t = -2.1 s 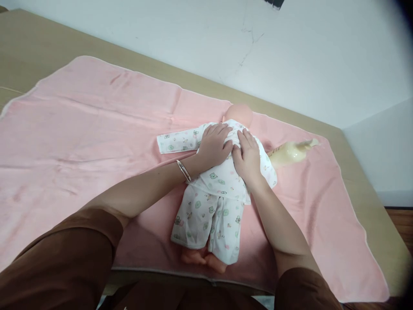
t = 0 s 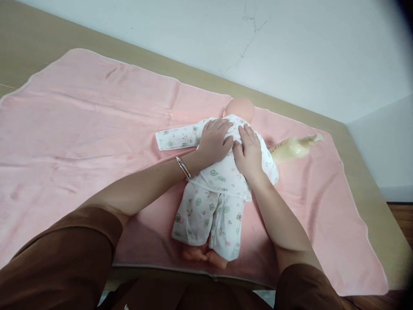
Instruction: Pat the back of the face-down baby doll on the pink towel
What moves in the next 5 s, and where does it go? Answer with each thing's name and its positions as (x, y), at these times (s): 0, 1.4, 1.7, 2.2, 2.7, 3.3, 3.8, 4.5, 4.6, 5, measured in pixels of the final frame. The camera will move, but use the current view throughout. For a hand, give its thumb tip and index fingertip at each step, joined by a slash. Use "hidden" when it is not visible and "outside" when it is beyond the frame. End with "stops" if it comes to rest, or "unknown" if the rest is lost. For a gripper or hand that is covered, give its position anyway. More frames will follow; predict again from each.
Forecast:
baby doll in white patterned pajamas: (219, 174) (217, 173) (218, 173) (217, 174) (217, 174) (217, 174) (217, 175) (225, 181) stops
left hand: (229, 136)/(233, 125) (228, 136)/(229, 122) (228, 136)/(230, 122) (228, 136)/(230, 122) (228, 136)/(230, 122) (228, 136)/(231, 122) (228, 136)/(230, 123) (266, 201)/(268, 194) (304, 203)/(295, 205) (295, 128)/(326, 143)
right hand: (236, 143)/(236, 127) (236, 142)/(240, 125) (235, 142)/(239, 125) (299, 137)/(337, 94) (235, 140)/(242, 123) (234, 143)/(239, 127) (232, 151)/(230, 132) (340, 161)/(343, 126) (319, 159)/(324, 130) (307, 145)/(305, 146)

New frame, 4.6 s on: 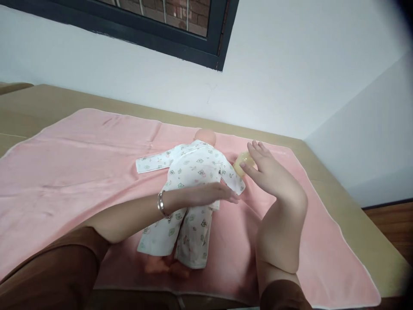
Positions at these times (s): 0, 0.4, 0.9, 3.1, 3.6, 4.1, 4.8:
left hand: (239, 196)/(241, 202) (234, 145)/(255, 152) (218, 167)/(235, 180) unknown
right hand: (243, 162)/(249, 143) (245, 155)/(249, 157) (241, 153)/(250, 156) unknown

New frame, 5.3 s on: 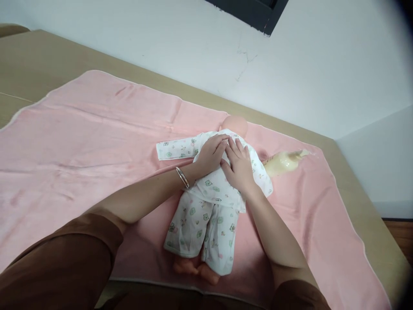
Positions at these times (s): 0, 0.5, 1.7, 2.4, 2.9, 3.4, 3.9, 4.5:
right hand: (222, 160)/(222, 142) (221, 162)/(220, 145) (224, 158)/(226, 142) (225, 159)/(226, 143) (225, 159)/(225, 143) (225, 160)/(227, 141) (225, 159)/(231, 139) unknown

